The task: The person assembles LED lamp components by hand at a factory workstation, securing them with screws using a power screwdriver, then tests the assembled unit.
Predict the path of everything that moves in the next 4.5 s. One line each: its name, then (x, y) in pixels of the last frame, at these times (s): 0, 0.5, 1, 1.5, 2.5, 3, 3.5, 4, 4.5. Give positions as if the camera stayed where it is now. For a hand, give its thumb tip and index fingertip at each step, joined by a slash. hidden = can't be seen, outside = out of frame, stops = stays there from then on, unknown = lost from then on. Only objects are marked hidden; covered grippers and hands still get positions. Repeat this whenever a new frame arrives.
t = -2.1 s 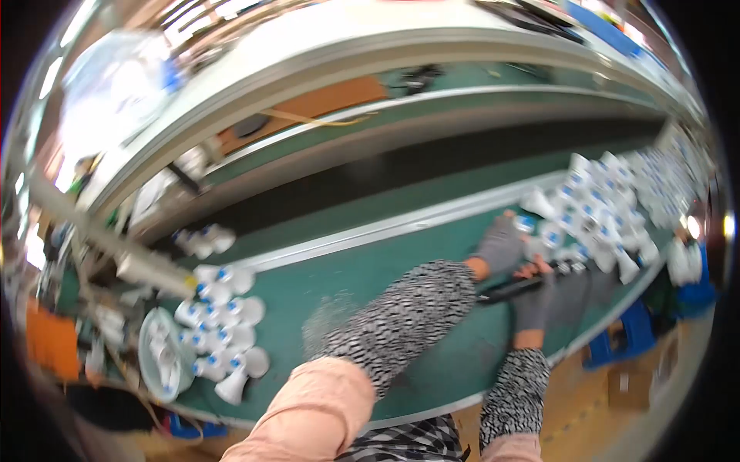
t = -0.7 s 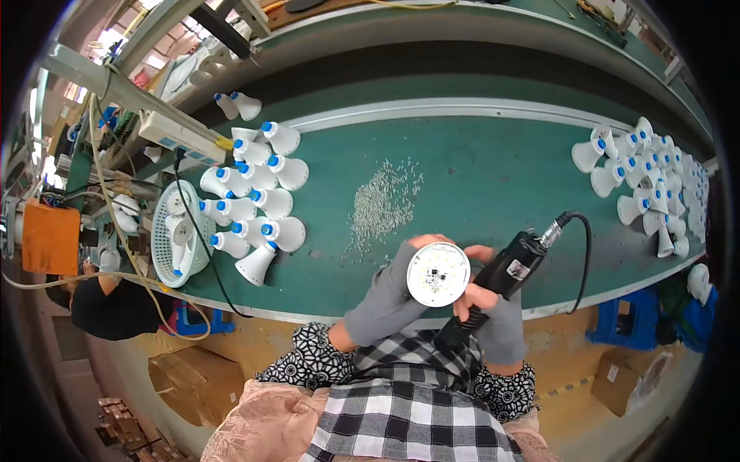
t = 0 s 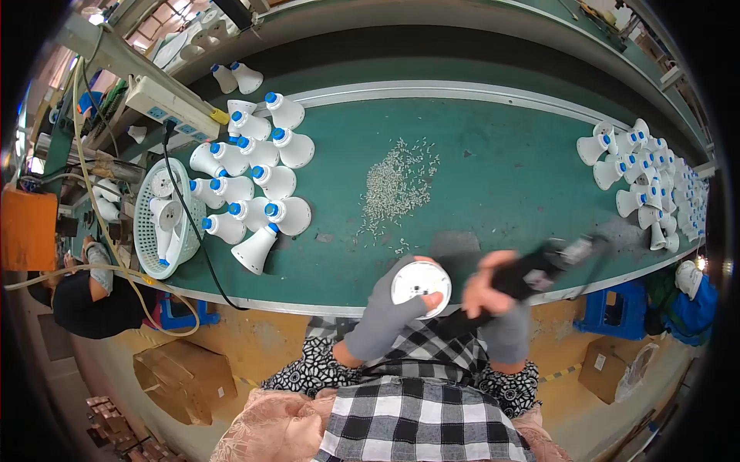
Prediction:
black electric screwdriver: (526, 277) (496, 225) (497, 217) (523, 237) (542, 260) (540, 265) (543, 266) (556, 276) (549, 318)
white LED lamp with blue cap: (421, 289) (394, 293) (391, 290) (401, 284) (419, 305) (420, 301) (423, 302) (426, 293) (430, 284)
left hand: (439, 295)/(436, 268) (413, 306)/(414, 282) (413, 303)/(413, 282) (409, 294)/(419, 263) (430, 318)/(445, 277) (425, 308)/(442, 273) (426, 309)/(441, 274) (436, 304)/(441, 272) (445, 294)/(437, 270)
right hand: (485, 290)/(493, 260) (507, 203)/(508, 196) (513, 193)/(512, 188) (566, 211)/(557, 214) (581, 233)/(575, 230) (580, 242)/(573, 234) (581, 244)/(577, 234) (596, 262)/(595, 241) (575, 320)/(591, 300)

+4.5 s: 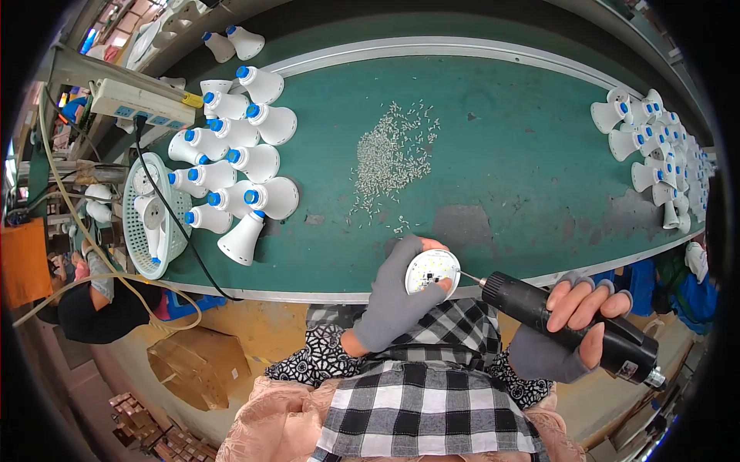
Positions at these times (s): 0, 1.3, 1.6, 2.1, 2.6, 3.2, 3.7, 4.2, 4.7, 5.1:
black electric screwdriver: (567, 323) (562, 325) (575, 314) (486, 247) (538, 198) (524, 185) (563, 231) (563, 240) stops
white LED lamp with blue cap: (432, 275) (434, 277) (432, 275) (440, 230) (393, 259) (402, 266) (426, 272) (424, 279) (426, 280) (430, 285)
left hand: (450, 283)/(441, 254) (449, 287)/(443, 256) (447, 285)/(440, 255) (433, 228)/(436, 196) (404, 268)/(410, 244) (419, 274)/(417, 245) (436, 286)/(445, 242) (429, 286)/(445, 247) (429, 288)/(448, 249) (435, 291)/(451, 256)
right hand: (596, 331)/(614, 305) (562, 335)/(590, 309) (588, 309)/(604, 291) (460, 240)/(463, 218) (557, 174)/(560, 164) (543, 158)/(542, 155) (614, 209)/(606, 203) (612, 216)/(604, 211) (609, 217)/(603, 204) (609, 219)/(607, 196)

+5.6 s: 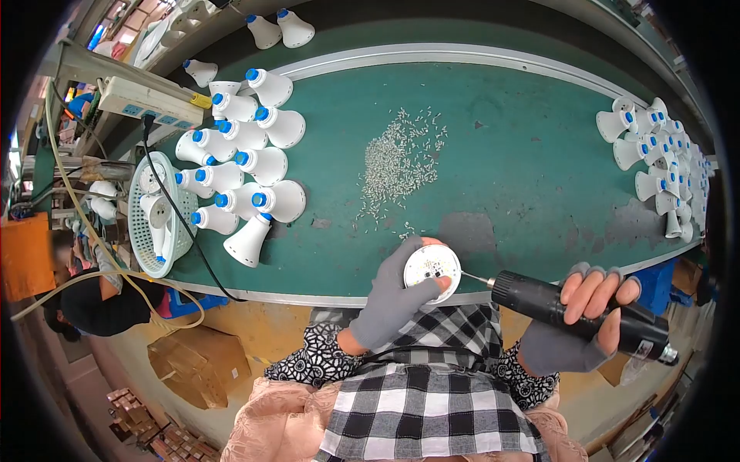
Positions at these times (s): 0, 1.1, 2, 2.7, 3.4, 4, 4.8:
black electric screwdriver: (578, 314) (565, 330) (484, 254) (514, 207) (542, 228) (556, 247) (559, 246)
white LED lamp with blue cap: (432, 274) (440, 283) (431, 259) (367, 253) (408, 281) (423, 293) (425, 286)
left hand: (446, 280)/(442, 251) (455, 290)/(449, 260) (407, 212)/(446, 223) (369, 261)/(384, 235) (426, 294)/(426, 252) (440, 308)/(446, 259) (433, 297)/(446, 252)
right hand: (616, 315)/(623, 293) (571, 340)/(595, 313) (447, 262)/(454, 233) (533, 181)/(532, 172) (590, 202)/(578, 202) (606, 225)/(595, 219) (609, 224)/(598, 215)

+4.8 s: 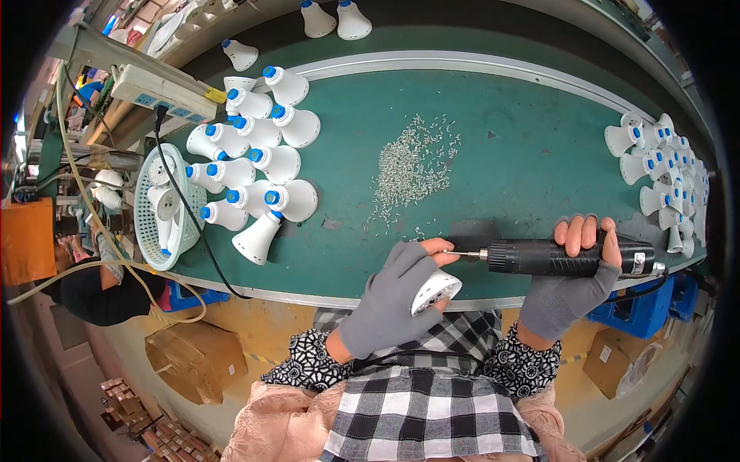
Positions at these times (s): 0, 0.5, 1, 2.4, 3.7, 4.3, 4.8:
black electric screwdriver: (567, 256) (570, 261) (568, 262) (576, 321) (588, 324) (567, 276) (561, 272)
white LED lamp with blue cap: (435, 291) (438, 295) (437, 294) (436, 281) (436, 279) (598, 104) (593, 115)
left hand: (442, 302)/(457, 258) (445, 305)/(460, 261) (442, 298)/(460, 262) (454, 292)/(448, 264) (454, 289)/(444, 258) (603, 123)/(612, 101) (422, 24)/(424, 11)
right hand: (615, 237)/(605, 228) (619, 244)/(612, 233) (615, 245)/(608, 232) (613, 323)/(621, 297) (615, 331)/(622, 308) (580, 262)/(576, 255) (574, 260)/(571, 251)

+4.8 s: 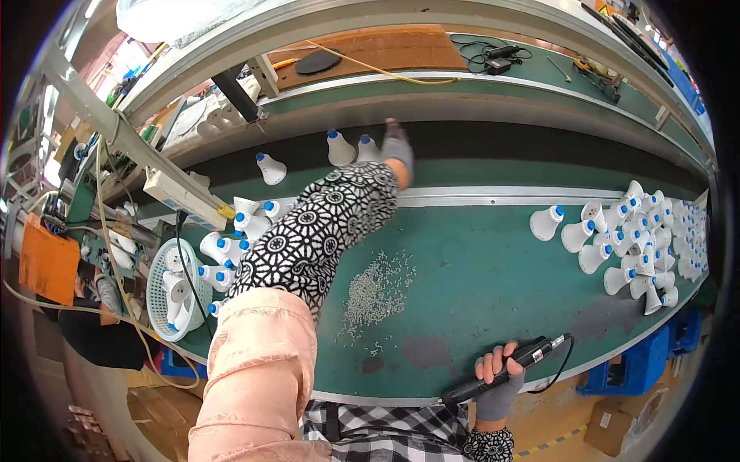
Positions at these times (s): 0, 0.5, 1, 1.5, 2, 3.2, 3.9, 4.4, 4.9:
black electric screwdriver: (499, 371) (499, 365) (473, 340) (468, 341) (491, 362) (488, 388) (507, 393) (501, 396) (499, 395)
white LED lamp with blue cap: (369, 151) (401, 218) (360, 371) (353, 371) (375, 391) (391, 398) (385, 385) stops
left hand: (396, 157)/(399, 143) (423, 248)/(412, 197) (357, 382)/(374, 348) (367, 396)/(369, 352) (384, 423)/(402, 372) (394, 411)/(405, 379) (398, 411)/(396, 366) stops
right hand: (512, 360)/(510, 353) (522, 350)/(520, 342) (494, 322)/(492, 318) (492, 322)/(488, 323) (528, 341)/(523, 337) (518, 383)/(525, 361) (555, 386)/(554, 368) (543, 384)/(543, 368) (540, 385)/(543, 370)

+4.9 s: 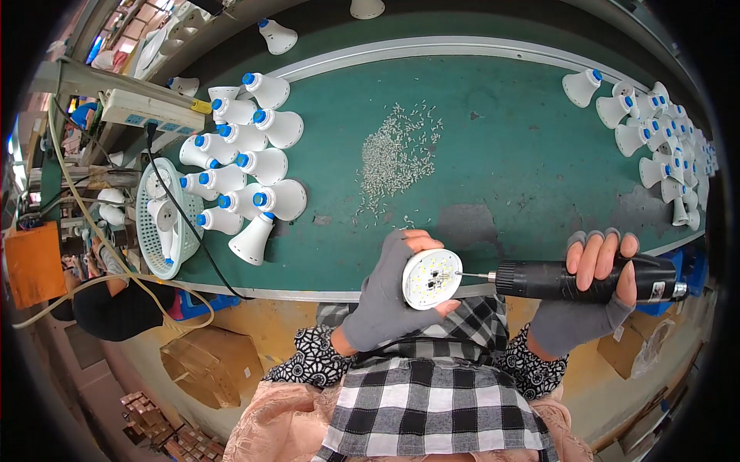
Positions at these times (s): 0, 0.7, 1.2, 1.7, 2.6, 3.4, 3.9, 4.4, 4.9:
black electric screwdriver: (582, 280) (575, 322) (575, 314) (582, 245) (559, 236) (580, 269) (593, 275) (585, 295) (582, 297)
white LED lamp with blue cap: (431, 278) (432, 275) (433, 274) (375, 249) (418, 282) (440, 301) (428, 276) (438, 284) (440, 287)
left hand: (452, 305)/(439, 248) (453, 302)/(439, 247) (455, 302)/(440, 246) (338, 244)/(400, 231) (432, 321)/(435, 258) (447, 328)/(457, 275) (433, 309)/(442, 255) (458, 320)/(446, 257) (458, 319)/(449, 260)
right hand: (632, 268)/(630, 247) (601, 339)/(615, 309) (597, 334)/(612, 286) (640, 235)/(634, 207) (608, 212)/(598, 197) (634, 260)/(625, 233) (654, 270)/(645, 243) (640, 297)/(637, 267) (630, 302)/(630, 274)

